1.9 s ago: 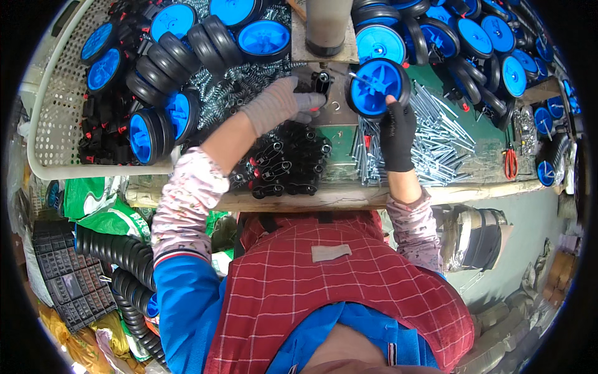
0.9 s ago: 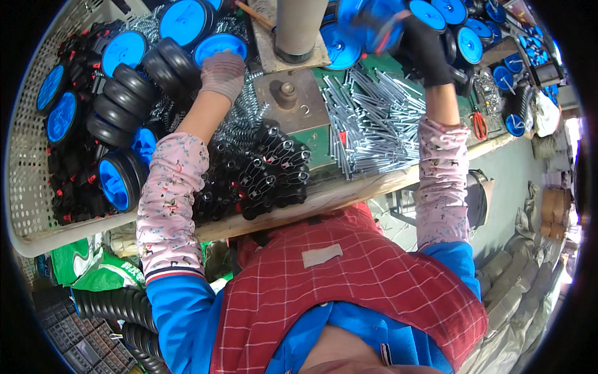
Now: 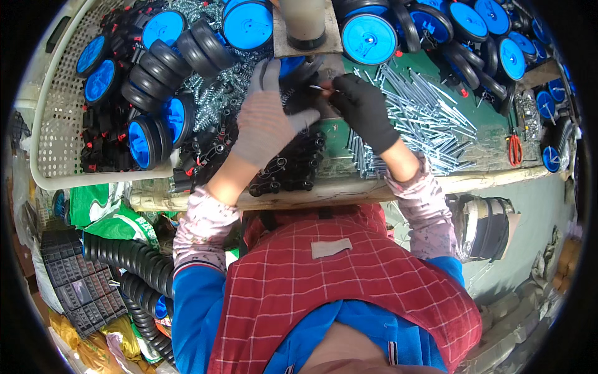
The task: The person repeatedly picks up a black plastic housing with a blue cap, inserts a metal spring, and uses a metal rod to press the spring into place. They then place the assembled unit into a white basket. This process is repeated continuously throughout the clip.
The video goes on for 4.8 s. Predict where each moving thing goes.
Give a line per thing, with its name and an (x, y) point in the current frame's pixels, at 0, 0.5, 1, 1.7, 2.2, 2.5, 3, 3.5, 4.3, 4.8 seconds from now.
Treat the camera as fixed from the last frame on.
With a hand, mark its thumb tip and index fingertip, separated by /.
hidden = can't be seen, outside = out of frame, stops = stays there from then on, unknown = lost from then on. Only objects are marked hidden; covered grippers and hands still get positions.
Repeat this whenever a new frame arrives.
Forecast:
blue wheel with black tire: (294, 73) (327, 68) (260, 77) (266, 110) (255, 104) (283, 119) (303, 119) (307, 143) (371, 87) (370, 75)
metal axle rod: (319, 88) (335, 90) (327, 97) hidden hidden hidden hidden hidden hidden hidden
metal axle rod: hidden hidden hidden hidden hidden hidden (357, 98) (360, 93) (363, 86) (339, 71)
black plastic housing with red tab: hidden hidden hidden hidden hidden hidden hidden hidden (292, 109) (312, 79)
left hand: (304, 109)/(276, 67) (308, 61)/(299, 39) (248, 72)/(247, 67) (256, 102)/(269, 89) (235, 110)/(246, 92) (265, 122)/(276, 105) (298, 124)/(300, 109) (317, 141)/(337, 126) (296, 129)/(289, 107) (323, 80)/(316, 92)
right hand: (329, 96)/(327, 84) (352, 97)/(345, 88) (346, 105)/(343, 96) (305, 115)/(293, 108) (371, 115)/(376, 111) (379, 112)/(390, 110) (379, 109)/(374, 106) (343, 184)/(334, 122) (391, 104)/(394, 90) (369, 84)/(375, 78)

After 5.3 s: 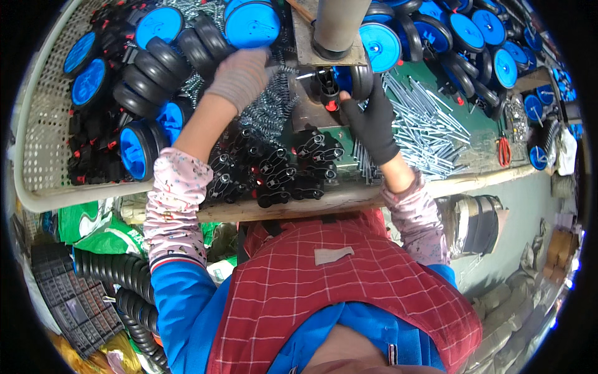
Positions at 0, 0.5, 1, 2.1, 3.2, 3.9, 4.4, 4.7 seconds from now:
blue wheel with black tire: (252, 26) (246, 26) (254, 87) (386, 100) (354, 88) hidden hidden hidden
metal axle rod: hidden hidden (377, 102) (363, 104) hidden hidden hidden hidden
black plastic housing with red tab: hidden hidden hidden (309, 129) (324, 86) hidden hidden hidden
blue wheel with black tire: (215, 41) (215, 41) (215, 41) (215, 41) (215, 41) (216, 50) (275, 105) (318, 118)
metal axle rod: hidden hidden hidden hidden hidden hidden (371, 75) (328, 114)
left hand: (276, 75)/(271, 58) (242, 17)/outside (218, 98)/(208, 80) (312, 147)/(306, 121) (334, 89)/(328, 100) (207, 78)/(210, 64) (248, 95)/(244, 86) (292, 107)/(294, 96)
right hand: (340, 94)/(363, 66) (408, 86)/(405, 84) (387, 111)/(388, 102) (399, 108)/(397, 105) (337, 102)/(365, 74) (392, 65)/(386, 64) (376, 97)/(377, 94) (347, 128)/(334, 113)

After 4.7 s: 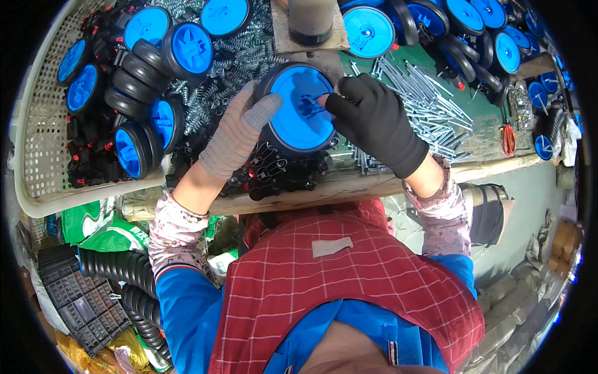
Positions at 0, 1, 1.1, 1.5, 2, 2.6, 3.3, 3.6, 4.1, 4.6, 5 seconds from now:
blue wheel with black tire: (299, 108) (377, 69) (376, 70) (342, 65) (407, 37) hidden hidden hidden hidden hidden hidden
metal axle rod: (316, 103) (349, 61) (344, 62) (323, 64) hidden hidden hidden hidden hidden hidden hidden
black plastic housing with red tab: hidden (302, 70) (307, 70) (309, 74) (390, 51) hidden hidden hidden hidden hidden hidden
blue wheel with black tire: (224, 14) (224, 14) (224, 14) (224, 14) (232, 13) (232, 27) (300, 122) (304, 116) (301, 109) (387, 78) (376, 68)
metal axle rod: hidden hidden hidden hidden hidden hidden hidden (335, 104) (354, 89) (370, 78) (345, 60)
left hand: (276, 97)/(280, 86) (302, 75)/(303, 77) (307, 75)/(307, 79) (316, 75)/(317, 85) (235, 12)/outside (227, 10)/outside (270, 137)/(270, 114) (286, 130)/(282, 111) (272, 104)/(297, 96) (307, 168)/(313, 143) (303, 86)/(308, 89)
right hand: (338, 116)/(321, 101) (384, 78)/(383, 68) (381, 76)/(382, 68) (336, 87)/(358, 58) (417, 43)/(419, 25) (358, 28)/outside (390, 81)/(395, 79) (358, 105)/(354, 96) (317, 177)/(295, 99) (404, 84)/(398, 85) (384, 75)/(381, 69)

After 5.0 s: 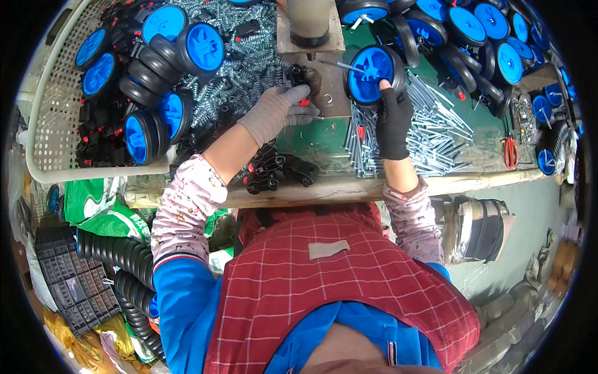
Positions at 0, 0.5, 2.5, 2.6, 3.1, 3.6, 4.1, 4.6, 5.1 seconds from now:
blue wheel with black tire: (202, 49) (202, 49) (351, 106) (379, 93) (378, 75) (344, 75) hidden hidden hidden
metal axle rod: hidden hidden (335, 138) (365, 109) (349, 69) hidden hidden hidden hidden
blue wheel with black tire: (138, 93) (138, 93) (138, 93) (138, 93) (138, 93) (138, 93) (139, 81) (238, 62) (244, 71)
blue wheel with black tire: (149, 78) (149, 78) (149, 78) (149, 78) (149, 78) (149, 78) (153, 70) (221, 35) (249, 39)
blue wheel with black tire: (159, 64) (159, 64) (159, 64) (159, 64) (159, 64) (159, 64) (166, 60) (214, 20) (247, 19)
blue wheel with black tire: (167, 50) (167, 50) (167, 50) (167, 50) (167, 50) (167, 50) (178, 50) (214, 12) (249, 5)
left hand: (306, 88)/(311, 92) (318, 83)/(321, 87) (306, 175)/(320, 145) (288, 186)/(302, 160) (318, 80)/(319, 85) (307, 95)/(301, 83) (150, 75)/(133, 87) (219, 51)/(207, 16) (235, 70)/(228, 58)
right hand: (384, 82)/(382, 77) (368, 85)/(377, 76) (356, 139)/(370, 94) (394, 108)/(400, 99) (381, 86)/(386, 77) (330, 91)/(357, 58) (449, 40)/(447, 24) (411, 103)/(413, 101) (402, 99)/(398, 95)

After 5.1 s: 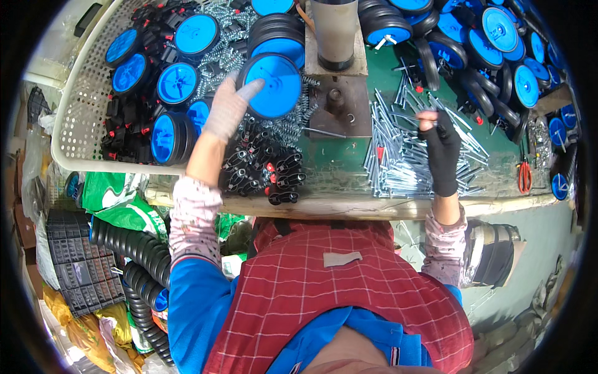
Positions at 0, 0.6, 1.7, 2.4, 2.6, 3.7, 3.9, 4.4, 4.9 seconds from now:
blue wheel with black tire: (271, 86) (301, 145) (399, 137) (404, 128) (409, 122) (373, 78) (375, 77) (372, 88) hidden
metal axle rod: (411, 119) hidden (394, 139) (390, 125) (397, 120) hidden hidden hidden hidden
black plastic housing with red tab: hidden hidden hidden (243, 131) (261, 114) (334, 99) (338, 99) (342, 97) hidden
blue wheel with black tire: (278, 50) (278, 50) (278, 50) (278, 50) (278, 50) (284, 55) (289, 53) (252, 59) (315, 126)
left hand: (262, 85)/(255, 71) (281, 133)/(298, 125) (293, 178)/(275, 147) (272, 143)/(247, 134) (275, 130)/(263, 107) (280, 53)/(277, 25) (280, 51)/(279, 23) (242, 58)/(225, 52) (288, 122)/(294, 106)
right hand: (419, 122)/(417, 118) (316, 182)/(300, 130) (418, 148)/(416, 138) (424, 139)/(417, 130) (420, 135)/(420, 122) (369, 90)/(385, 64) (370, 95)/(393, 65) (387, 76)/(395, 66) (409, 106)/(412, 103)

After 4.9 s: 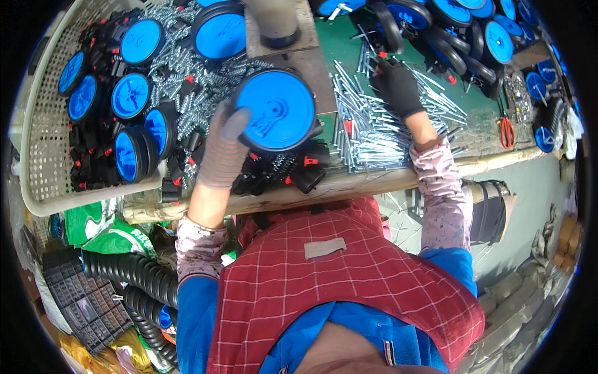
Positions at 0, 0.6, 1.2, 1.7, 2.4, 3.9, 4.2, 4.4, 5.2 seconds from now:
blue wheel with black tire: (274, 110) (295, 98) (382, 86) (360, 66) (349, 64) (358, 67) hidden hidden hidden
metal axle rod: hidden hidden (354, 98) (341, 60) (319, 64) hidden hidden hidden hidden
black plastic housing with red tab: hidden hidden hidden (347, 125) (292, 75) (334, 78) hidden hidden hidden
blue wheel with black tire: (221, 36) (221, 36) (221, 36) (221, 36) (221, 36) (221, 36) (223, 38) (214, 22) (248, 106)
left hand: (243, 111)/(249, 93) (261, 87)/(282, 82) (328, 124)/(305, 107) (340, 145)/(341, 135) (293, 77)/(300, 85) (248, 65)/(238, 52) (226, 30)/outside (215, 44)/(203, 9) (229, 105)/(232, 88)
right hand: (375, 73)/(379, 70) (295, 161)/(259, 94) (393, 96)/(398, 83) (374, 82)/(379, 68) (348, 73)/(359, 61) (361, 42)/(370, 35) (393, 19)/(390, 11) (388, 84)/(391, 79) (313, 107)/(308, 96)

